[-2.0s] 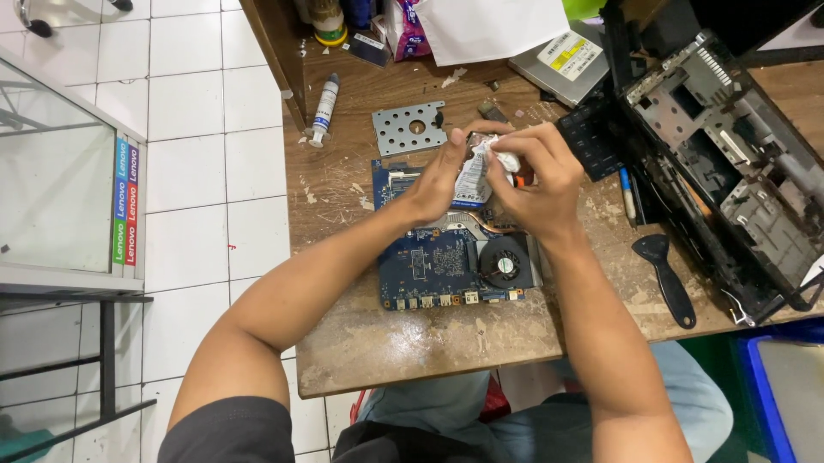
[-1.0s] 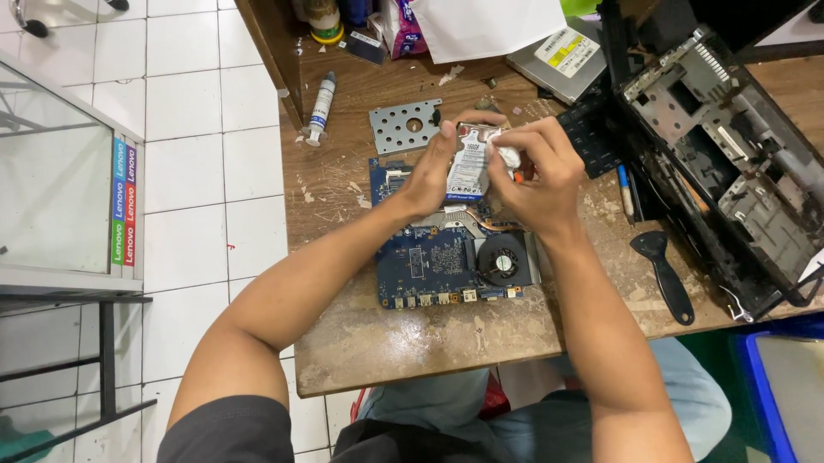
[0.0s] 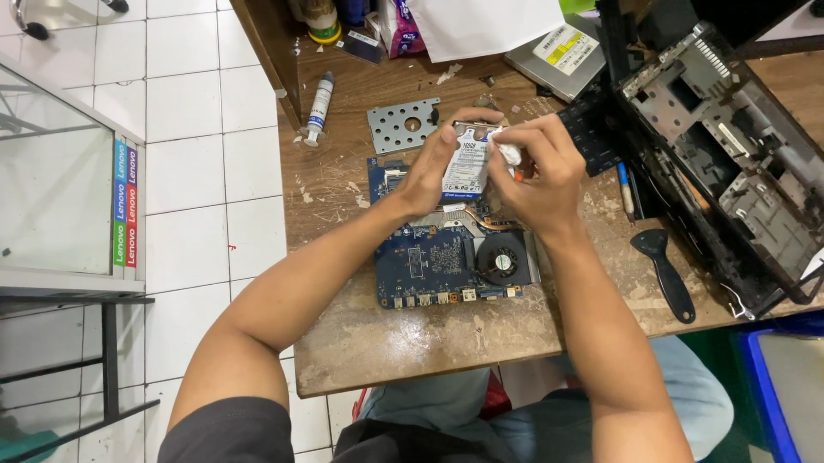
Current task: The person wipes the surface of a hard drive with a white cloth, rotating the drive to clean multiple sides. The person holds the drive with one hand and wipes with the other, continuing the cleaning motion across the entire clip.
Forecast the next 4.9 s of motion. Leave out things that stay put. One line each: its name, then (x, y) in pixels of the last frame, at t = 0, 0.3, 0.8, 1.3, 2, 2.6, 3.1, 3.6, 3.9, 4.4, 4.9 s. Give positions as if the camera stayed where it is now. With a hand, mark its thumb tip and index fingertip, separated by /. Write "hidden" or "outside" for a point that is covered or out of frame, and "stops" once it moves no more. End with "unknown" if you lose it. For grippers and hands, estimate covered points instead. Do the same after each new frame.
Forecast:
crumpled white cloth: (507, 150) (520, 143) (522, 143) (524, 143) (501, 157) (504, 157) (503, 157) (506, 156) (493, 164) stops
right hand: (498, 141)/(498, 138) (509, 131)/(509, 129) (513, 131)/(513, 130) (511, 129)/(514, 129) (490, 146)/(490, 145) (495, 146)/(493, 145) (491, 147)/(491, 146) (494, 146)/(494, 145) (480, 153)/(480, 151) stops

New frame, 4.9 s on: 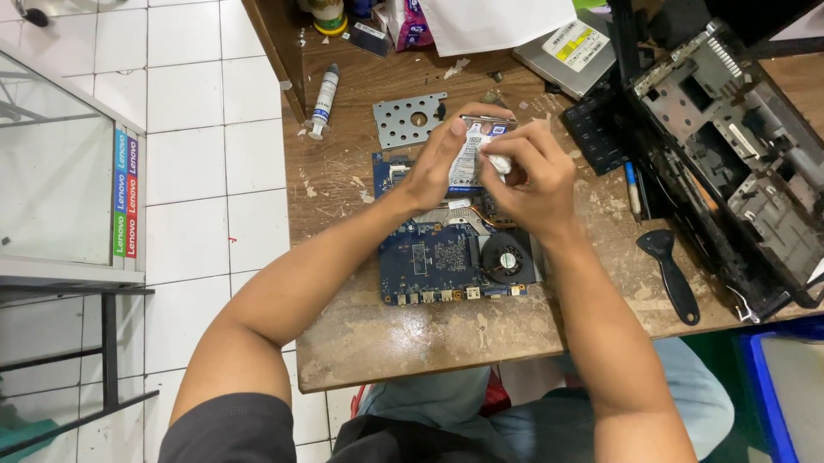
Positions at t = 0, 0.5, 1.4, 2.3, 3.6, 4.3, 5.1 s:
left hand: (452, 123)/(508, 115) (455, 126)/(510, 120) (458, 130)/(515, 122) (452, 122)/(509, 112) (469, 132)/(519, 124) (447, 123)/(510, 117) (454, 123)/(517, 119)
right hand: (482, 151)/(484, 150) (488, 150)/(489, 149) (495, 143)/(497, 142) (493, 146)/(492, 144) (498, 143)/(497, 143) (480, 151)/(482, 151) (493, 145)/(495, 143)

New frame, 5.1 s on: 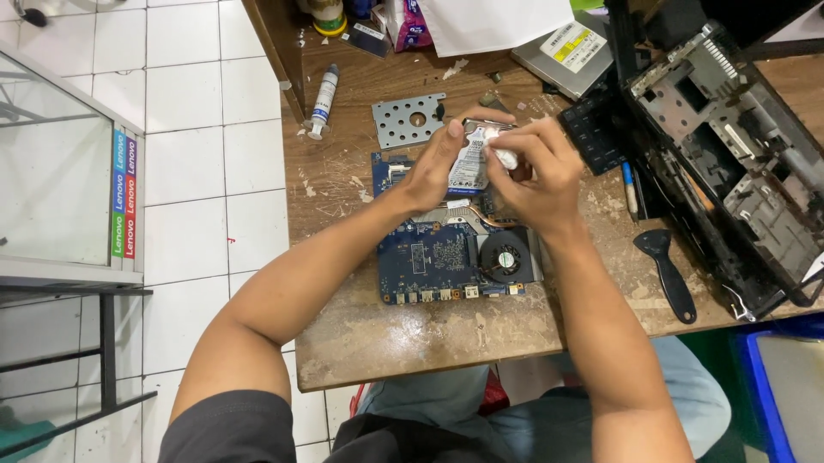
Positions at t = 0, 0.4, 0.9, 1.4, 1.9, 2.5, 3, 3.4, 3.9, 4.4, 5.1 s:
hard drive with white and blue label: (474, 158) (474, 164) (473, 153) (471, 146) (467, 142) (464, 137) (466, 142) (471, 151) (471, 149) (471, 152) (473, 164)
crumpled white cloth: (505, 157) (508, 153) (507, 154) (502, 156) (493, 162) (487, 165) (491, 163) (488, 166) (480, 170) (481, 168) (493, 159)
left hand: (452, 122)/(514, 118) (460, 127)/(513, 110) (446, 121)/(511, 118) (429, 115)/(503, 104) (433, 116)/(502, 103) (420, 99)/(487, 84) (427, 105)/(494, 100) (436, 108)/(503, 106) (436, 112)/(508, 106) (440, 110)/(504, 107) (458, 121)/(502, 112)
right hand: (490, 144)/(492, 142) (495, 141)/(497, 140) (497, 139)/(497, 138) (488, 144)/(488, 142) (476, 152)/(478, 149) (469, 156)/(470, 154) (475, 153)/(477, 150) (471, 156)/(471, 153) (462, 162)/(463, 160) (465, 158)/(465, 158) (474, 149)/(473, 146)

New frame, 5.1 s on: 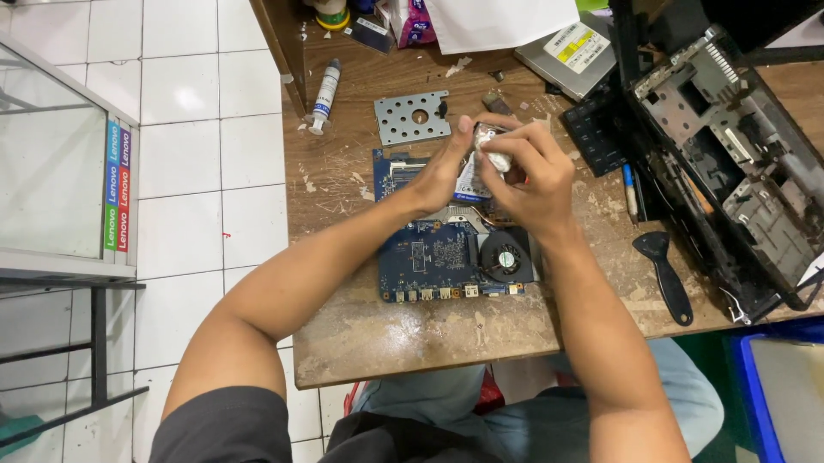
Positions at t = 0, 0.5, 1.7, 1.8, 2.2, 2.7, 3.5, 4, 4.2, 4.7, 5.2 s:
hard drive with white and blue label: (476, 163) (476, 160) (472, 143) (475, 146) (473, 143) (474, 143) (469, 135) (470, 136) (474, 144) (472, 136) (466, 132)
crumpled white cloth: (497, 158) (494, 161) (482, 168) (495, 160) (489, 162) (496, 159) (488, 163) (498, 159) stops
left hand: (462, 119)/(506, 112) (456, 111)/(516, 114) (430, 96)/(504, 97) (435, 98)/(508, 102) (432, 96)/(508, 97) (432, 97)/(505, 98) (429, 91)/(495, 95) (432, 90)/(496, 94) (445, 100)/(505, 108) (431, 90)/(499, 95) (425, 85)/(494, 86)
right hand: (478, 147)/(478, 145) (479, 151)/(481, 149) (466, 159)/(466, 157) (478, 150)/(481, 149) (475, 153)/(476, 152) (480, 148)/(484, 146) (469, 159)/(478, 152) (480, 151)/(486, 148) stops

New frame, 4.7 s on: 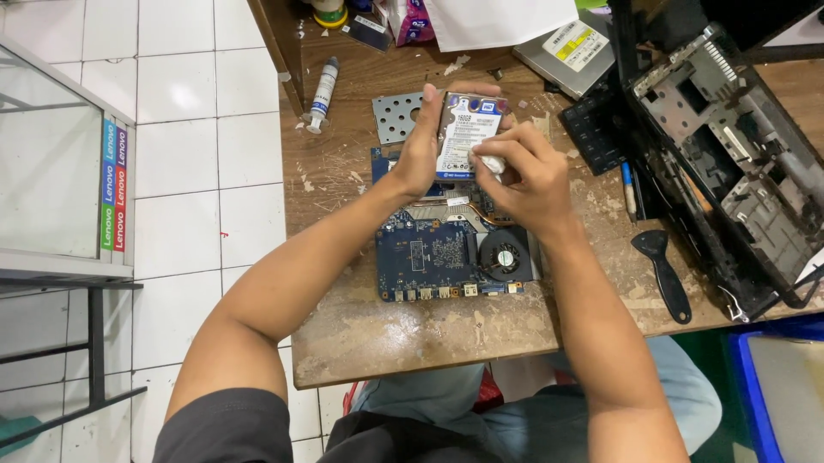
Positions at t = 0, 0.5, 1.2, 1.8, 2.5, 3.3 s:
crumpled white cloth: (492, 162) (496, 160) (491, 166) (498, 160) (481, 172) (476, 171)
left hand: (429, 89)/(497, 94) (423, 84)/(492, 85) (425, 83)/(492, 87) (417, 79)/(488, 81) (435, 95)/(503, 95) (451, 104)/(510, 104)
right hand: (473, 159)/(482, 148) (476, 154)/(484, 147) (470, 162)/(480, 152) (480, 156)/(487, 145) (463, 164)/(461, 162) (459, 166)/(458, 159)

